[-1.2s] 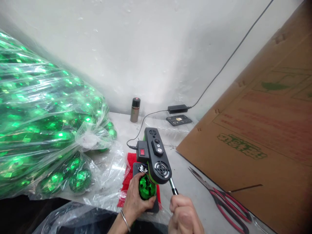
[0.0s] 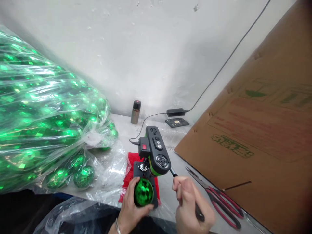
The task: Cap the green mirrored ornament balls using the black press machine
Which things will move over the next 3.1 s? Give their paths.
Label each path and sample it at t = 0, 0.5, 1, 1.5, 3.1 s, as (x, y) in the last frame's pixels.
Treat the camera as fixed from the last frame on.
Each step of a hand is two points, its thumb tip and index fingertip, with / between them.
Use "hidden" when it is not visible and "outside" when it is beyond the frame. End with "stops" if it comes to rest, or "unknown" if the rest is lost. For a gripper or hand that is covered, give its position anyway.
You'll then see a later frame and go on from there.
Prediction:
green mirrored ornament ball: hidden hidden (114, 160) (138, 180) (146, 187)

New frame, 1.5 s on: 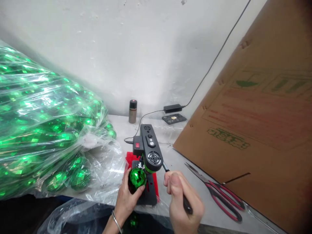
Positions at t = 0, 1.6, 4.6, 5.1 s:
green mirrored ornament ball: (137, 179) (145, 185) hidden hidden
left hand: (140, 183)/(130, 168) (149, 192)/(141, 173) (113, 138)/(112, 133) (116, 139)/(113, 136)

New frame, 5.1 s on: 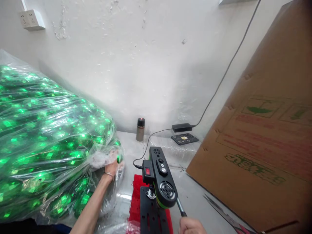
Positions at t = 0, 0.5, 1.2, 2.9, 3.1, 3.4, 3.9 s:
black press machine lever handle: hidden hidden (185, 211) hidden (184, 220) (183, 219) (180, 223)
green mirrored ornament ball: (117, 157) (130, 195) (148, 217) (156, 218) stops
left hand: (123, 159)/(120, 154) (125, 192)/(126, 190) (151, 231)/(141, 202) (159, 231)/(151, 201) (159, 231)/(151, 202) (157, 230)/(151, 201) (158, 228)/(151, 200)

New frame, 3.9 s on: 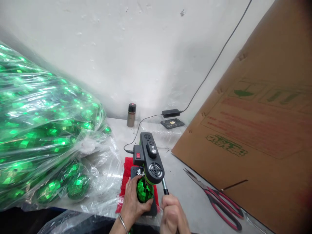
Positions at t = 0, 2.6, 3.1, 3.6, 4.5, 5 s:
black press machine lever handle: (166, 192) (174, 193) (174, 193) (174, 193) (176, 199) (171, 189)
green mirrored ornament ball: hidden (113, 162) (117, 166) (120, 180) (142, 188) (144, 190)
left hand: (146, 197)/(140, 177) (53, 176)/(39, 167) (120, 165)/(116, 159) (118, 176)/(118, 173) (145, 197)/(137, 176) (147, 199)/(139, 177)

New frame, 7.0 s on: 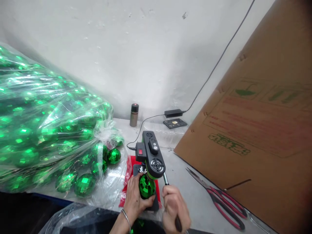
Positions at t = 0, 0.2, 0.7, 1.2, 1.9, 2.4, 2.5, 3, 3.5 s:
black press machine lever handle: (168, 187) (172, 177) (170, 182) (173, 181) (174, 182) (174, 181) (173, 181) (171, 182) (170, 183)
green mirrored ornament ball: (114, 157) (114, 157) (114, 156) (129, 171) (144, 184) (148, 186) stops
left hand: (149, 193)/(143, 174) (147, 196)/(138, 175) (121, 165)/(120, 156) (126, 166)/(126, 163) (144, 191)/(136, 172) unknown
right hand: (172, 194)/(164, 207) (177, 175)/(170, 196) (170, 185)/(166, 200) (172, 175)/(172, 197) (173, 177)/(171, 197) (174, 179)/(170, 197) (174, 179)/(171, 198) (172, 189)/(167, 206) (173, 191)/(167, 208)

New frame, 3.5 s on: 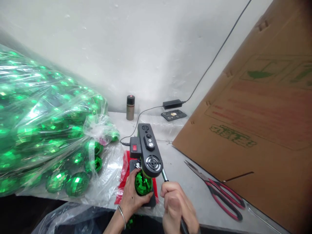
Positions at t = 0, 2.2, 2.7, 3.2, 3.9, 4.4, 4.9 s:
green mirrored ornament ball: (144, 183) (138, 218) hidden hidden hidden hidden hidden
green mirrored ornament ball: hidden hidden (114, 137) (117, 148) (124, 179) (138, 182) (140, 183)
left hand: (148, 192)/(139, 170) (137, 217)/(136, 204) (118, 136)/(114, 133) (119, 139)/(114, 139) (120, 173)/(126, 176) (141, 187)/(132, 170) (142, 190)/(136, 171)
right hand: (170, 194)/(163, 211) (171, 182)/(164, 204) unknown

